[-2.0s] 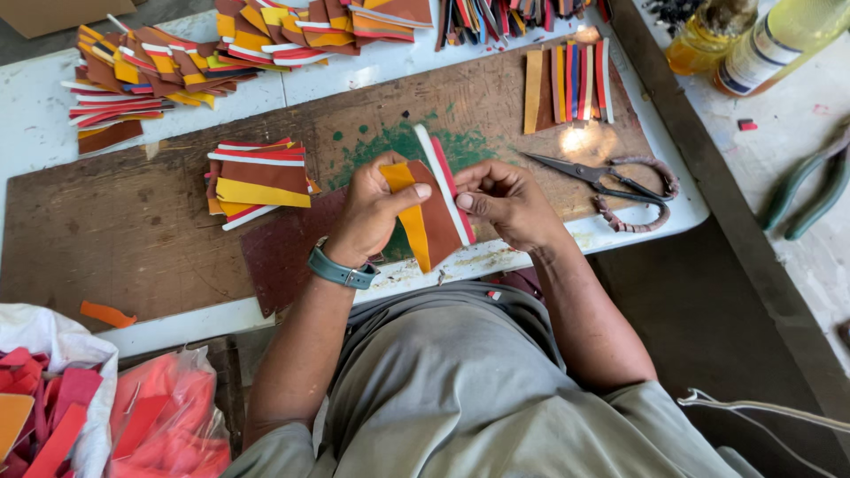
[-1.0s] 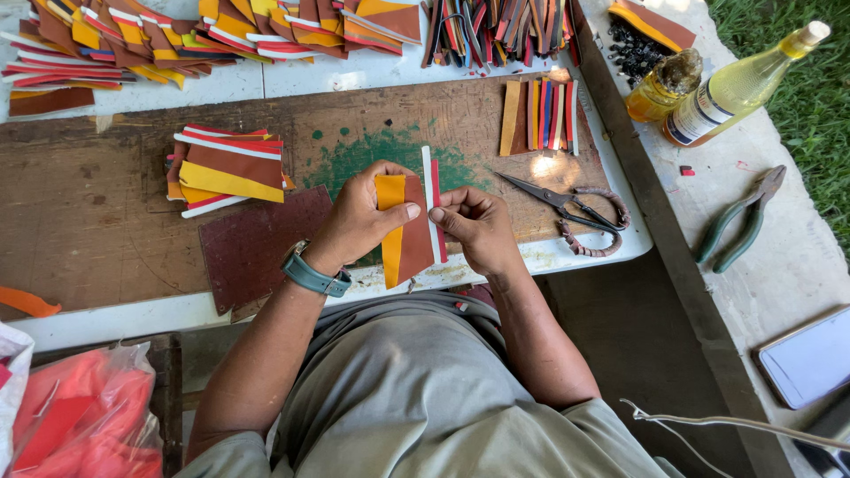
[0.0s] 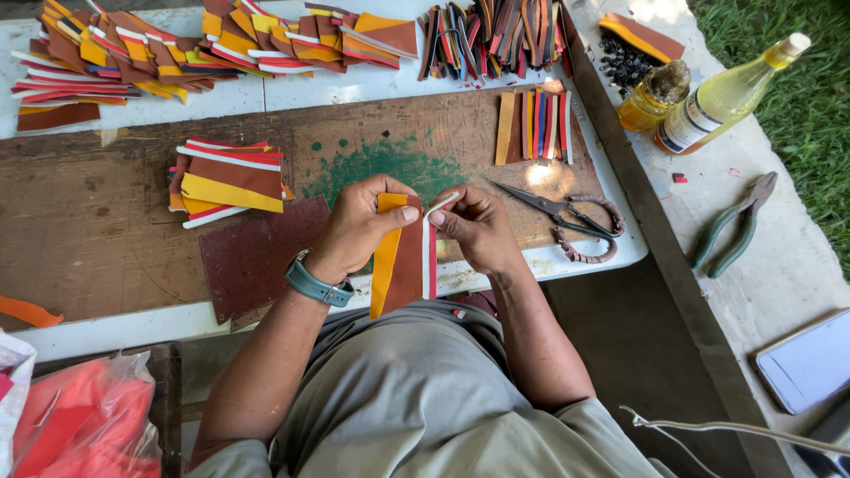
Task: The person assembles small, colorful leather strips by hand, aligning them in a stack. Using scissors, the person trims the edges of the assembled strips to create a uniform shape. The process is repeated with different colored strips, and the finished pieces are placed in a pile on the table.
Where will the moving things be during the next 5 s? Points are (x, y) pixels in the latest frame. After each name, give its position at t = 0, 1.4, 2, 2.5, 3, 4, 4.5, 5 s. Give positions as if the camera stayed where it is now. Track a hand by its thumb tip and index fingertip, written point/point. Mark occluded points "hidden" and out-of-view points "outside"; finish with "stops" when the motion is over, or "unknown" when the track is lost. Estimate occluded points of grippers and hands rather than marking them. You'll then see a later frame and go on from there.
yellow and brown leather panel with white and red stripes: (404, 255) (412, 258) (414, 259) (414, 230) (417, 230) (419, 199) stops
left hand: (417, 210)/(417, 198) (421, 210)/(421, 207) (418, 222)/(403, 190) (423, 220)/(407, 176) (425, 214)/(406, 185) (420, 203)/(409, 160) stops
right hand: (436, 213)/(437, 203) (436, 208)/(434, 207) (425, 221)/(431, 226) (442, 217)/(443, 207) (440, 216)/(449, 216) (430, 163)/(428, 163) (426, 174)/(428, 177) (438, 165)/(437, 165)

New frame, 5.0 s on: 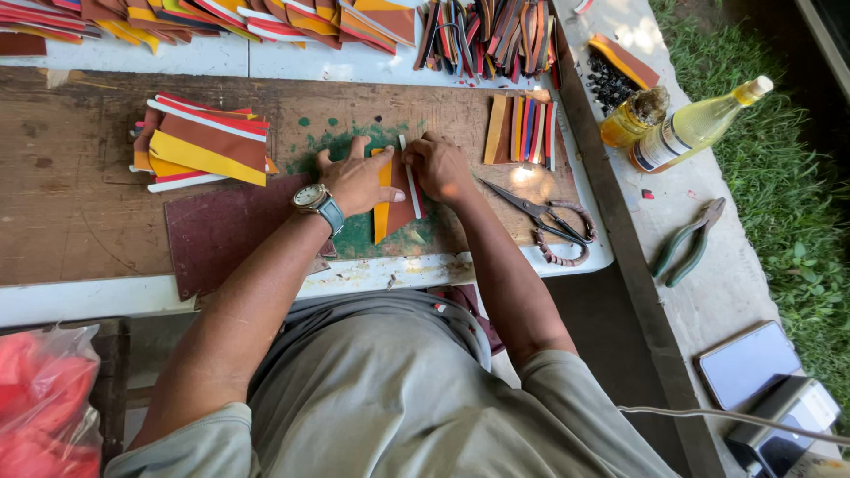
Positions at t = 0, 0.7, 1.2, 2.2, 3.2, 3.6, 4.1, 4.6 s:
left hand: (400, 200)/(389, 152) (403, 200)/(391, 151) (403, 201)/(391, 152) (403, 200)/(381, 126) (402, 203)/(399, 167) (408, 215)/(406, 169) stops
right hand: (420, 162)/(418, 161) (406, 153)/(405, 156) (408, 157)/(406, 162) (457, 164)/(455, 165) (418, 171)/(414, 168) (422, 206)/(421, 204) stops

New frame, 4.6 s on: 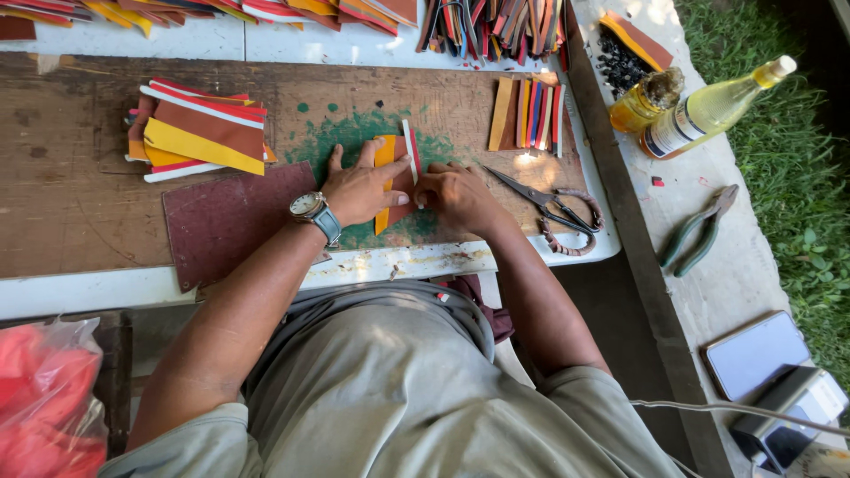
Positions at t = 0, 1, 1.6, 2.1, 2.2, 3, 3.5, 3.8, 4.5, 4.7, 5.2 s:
yellow and brown leather panel with white and red stripes: (396, 179) (395, 179) (390, 186) (389, 189) (389, 187) (389, 189) (390, 183) (390, 182) (387, 179) (389, 178) (367, 203)
left hand: (405, 200)/(405, 159) (402, 199)/(403, 158) (400, 209)/(389, 163) (399, 211)/(392, 167) (398, 211)/(389, 165) (400, 216)/(389, 166) (397, 213)/(386, 161) (399, 208)/(390, 160) (366, 172)/(372, 136) (396, 212)/(428, 194) (395, 185)/(393, 171)
right hand: (420, 198)/(419, 198) (419, 203)/(417, 204) (407, 194)/(402, 165) (402, 195)/(399, 161) (407, 213)/(404, 180) (400, 187)/(396, 146) (402, 149)/(407, 148) (414, 226)/(408, 193) (564, 229)/(560, 194) (565, 236)/(554, 205) (498, 241)/(508, 222)

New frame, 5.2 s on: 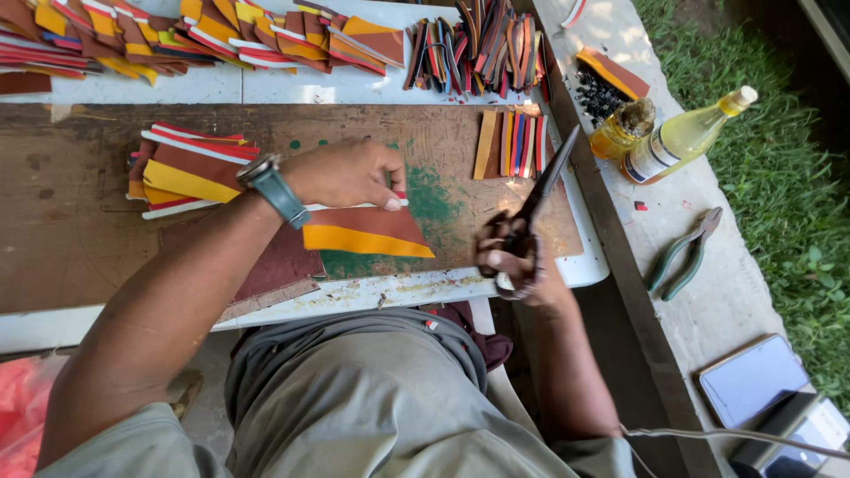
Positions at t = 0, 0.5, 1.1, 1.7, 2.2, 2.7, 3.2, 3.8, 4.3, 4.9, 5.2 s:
yellow and brown leather panel with white and red stripes: (365, 226) (421, 185) (392, 145) (398, 148) (395, 151) (397, 152) (384, 165) (406, 204) stops
scissors with wrapped handles: (522, 223) (531, 189) (450, 219) (453, 209) (452, 205) (454, 208) (509, 218) stops
left hand: (391, 209)/(390, 196) (423, 247)/(433, 169) (433, 163)/(415, 121) (441, 172)/(430, 148) (438, 170)/(427, 152) (441, 173)/(431, 157) (409, 182)/(406, 163) (394, 225)/(382, 206) (387, 219)/(378, 204) stops
right hand: (491, 260)/(502, 242) (464, 215)/(487, 207) (418, 239)/(416, 235) (423, 221)/(425, 214) (426, 214)/(427, 219) (424, 215)/(423, 226) (506, 236)/(518, 227) (461, 224)/(456, 217) (406, 225)/(406, 226) stops

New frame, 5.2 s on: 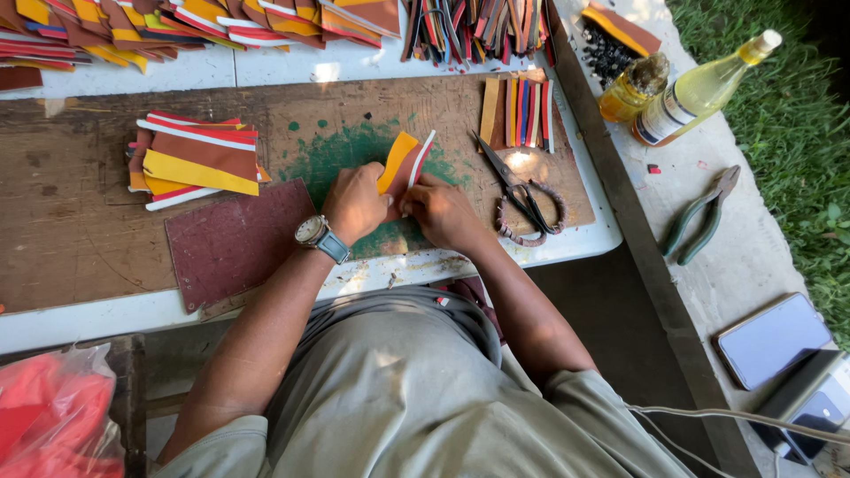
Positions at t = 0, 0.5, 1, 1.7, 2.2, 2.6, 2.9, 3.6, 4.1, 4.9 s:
yellow and brown leather panel with white and red stripes: (402, 170) (402, 166) (397, 161) (402, 162) (415, 170) (407, 164) (415, 172) (196, 143) (189, 156) (193, 152)
scissors with wrapped handles: (515, 190) (515, 190) (515, 190) (515, 190) (515, 190) (515, 190) (515, 190) (513, 188) (531, 189) (536, 197)
left hand: (387, 194)/(378, 182) (391, 194)/(378, 174) (389, 185)/(373, 173) (413, 210)/(400, 166) (413, 206)/(396, 174) (415, 213)/(412, 183) (424, 213)/(416, 180) (180, 137)/(128, 111) (130, 161)/(76, 141) (466, 154)/(465, 136)
right hand: (408, 200)/(407, 201) (434, 223)/(429, 204) (415, 225)/(413, 204) (432, 211)/(430, 194) (421, 214)/(432, 216) (444, 216)/(440, 206) (437, 211)/(446, 210) (495, 219)/(493, 203) (535, 175)/(555, 146) (522, 142)/(511, 120)

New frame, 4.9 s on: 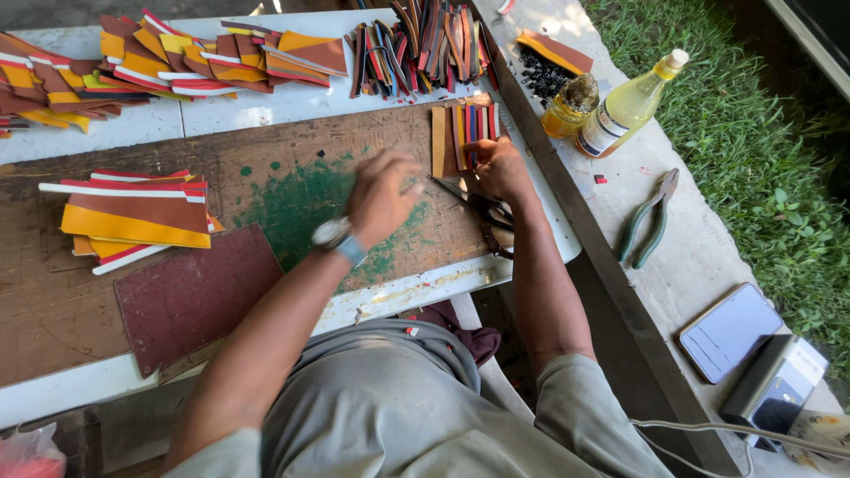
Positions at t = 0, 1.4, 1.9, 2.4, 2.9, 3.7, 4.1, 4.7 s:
brown leather panel with yellow edge: hidden (388, 170) (357, 240) (323, 244) (322, 236) (325, 232) (325, 249) (330, 248)
narrow yellow and tan leather strip: hidden hidden hidden (349, 243) (351, 233) (353, 231) (352, 258) (373, 251)
left hand: (420, 188)/(417, 171) (359, 173)/(359, 144) (351, 226)/(345, 199) (330, 245)/(328, 211) (338, 240)/(320, 203) (333, 237)/(331, 217) (330, 219)/(333, 212) (334, 227)/(343, 222)
right hand: (479, 169)/(465, 148) (482, 192)/(471, 165) (373, 238)/(361, 226) (357, 264)/(347, 232) (359, 251)/(352, 230) (356, 251)/(349, 233) (353, 229)/(360, 226) (374, 224)/(368, 220)

